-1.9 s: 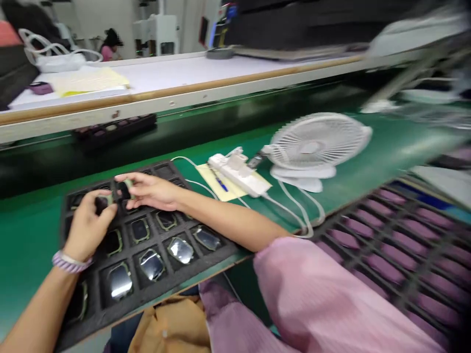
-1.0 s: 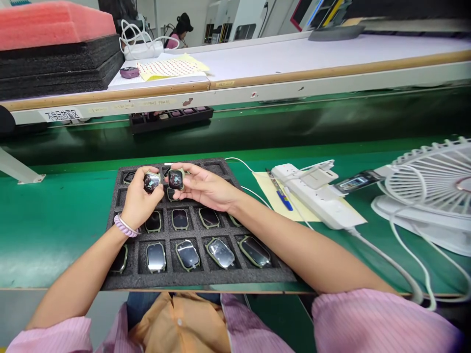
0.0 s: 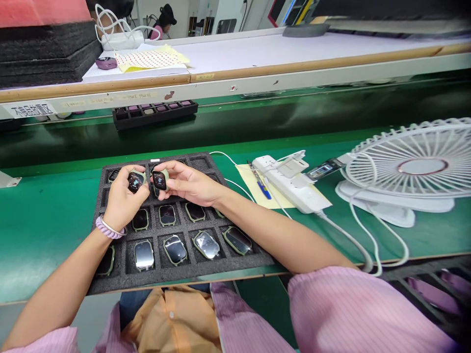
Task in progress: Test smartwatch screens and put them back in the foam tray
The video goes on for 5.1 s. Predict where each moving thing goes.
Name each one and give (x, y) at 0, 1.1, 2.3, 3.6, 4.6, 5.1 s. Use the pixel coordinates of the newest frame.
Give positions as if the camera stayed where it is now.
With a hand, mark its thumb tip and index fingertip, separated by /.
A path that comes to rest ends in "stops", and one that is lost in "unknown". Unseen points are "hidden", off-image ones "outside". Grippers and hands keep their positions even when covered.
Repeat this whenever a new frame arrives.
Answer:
green smartwatch: (136, 181) (139, 182) (147, 178) (136, 179) stops

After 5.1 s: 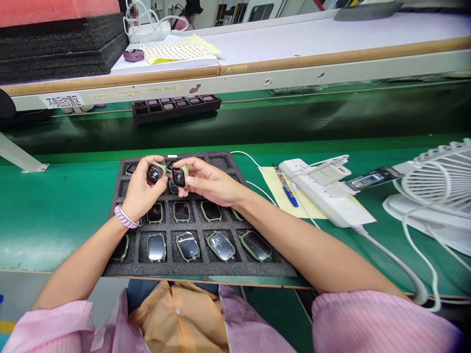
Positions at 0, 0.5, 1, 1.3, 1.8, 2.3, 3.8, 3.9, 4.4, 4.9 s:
green smartwatch: (155, 174) (153, 173) (153, 173) (155, 174) (154, 172) (164, 173) (165, 174) stops
green smartwatch: (180, 176) (181, 175) (180, 177) (181, 177) (180, 174) (185, 169) stops
right hand: (185, 180)/(174, 168) (186, 178)/(177, 166) (186, 179)/(176, 167) (186, 179)/(176, 167) (183, 177)/(174, 163) (184, 174)/(179, 159) (186, 182)/(179, 161) (186, 183)/(179, 161) (183, 170)/(181, 161) (182, 178)/(182, 161)

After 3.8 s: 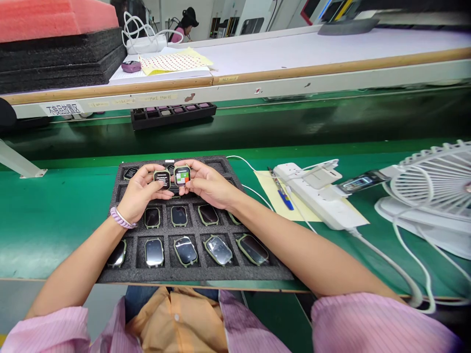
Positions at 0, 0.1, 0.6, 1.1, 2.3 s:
green smartwatch: (183, 176) (182, 175) (185, 176) (185, 176) (239, 114)
right hand: (183, 187)/(176, 166) (183, 188)/(176, 166) (179, 175)/(178, 167) (179, 183)/(178, 167) (253, 138)/(222, 85)

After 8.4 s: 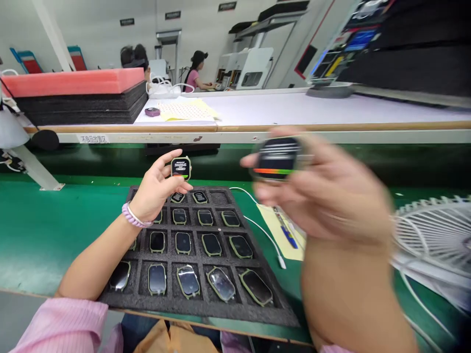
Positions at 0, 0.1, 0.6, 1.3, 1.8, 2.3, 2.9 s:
green smartwatch: (181, 169) (183, 169) (188, 171) (190, 175) (184, 118) (179, 50) (172, 37)
green smartwatch: (278, 159) (226, 166) (214, 173) (212, 176) (215, 119) (249, 36) (265, 18)
left hand: (188, 180)/(181, 152) (192, 182)/(183, 152) (198, 183)/(189, 153) (194, 180)/(192, 155) (180, 130)/(188, 92) (193, 88)/outside (203, 79)/outside
right hand: (260, 177)/(251, 148) (233, 181)/(225, 150) (210, 189)/(208, 160) (202, 188)/(203, 164) (226, 87)/(208, 101) (247, 57)/(231, 4) unknown

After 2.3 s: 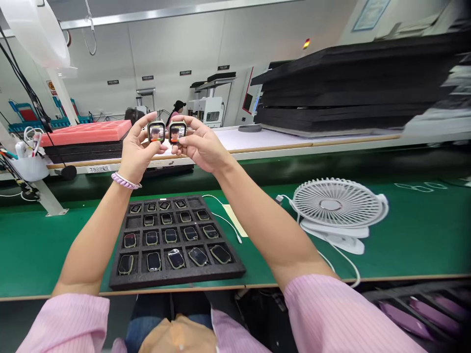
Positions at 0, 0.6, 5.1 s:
green smartwatch: (177, 132) (177, 133) (204, 200)
right hand: (176, 140)/(172, 122) (175, 145)/(170, 121) (203, 205)/(200, 192)

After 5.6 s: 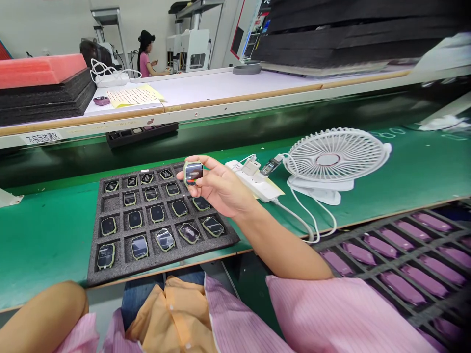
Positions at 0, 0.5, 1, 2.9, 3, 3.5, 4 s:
green smartwatch: hidden hidden (103, 136) (133, 153) (132, 153) (138, 154) (142, 158)
green smartwatch: (194, 173) (191, 174) (184, 164) (196, 122) (169, 143) (160, 153) (160, 156)
right hand: (193, 183)/(188, 162) (189, 178)/(186, 165) (179, 168)/(177, 156) (181, 139)/(174, 129) (172, 149)/(166, 135) (159, 165)/(155, 145) (156, 159)/(155, 148)

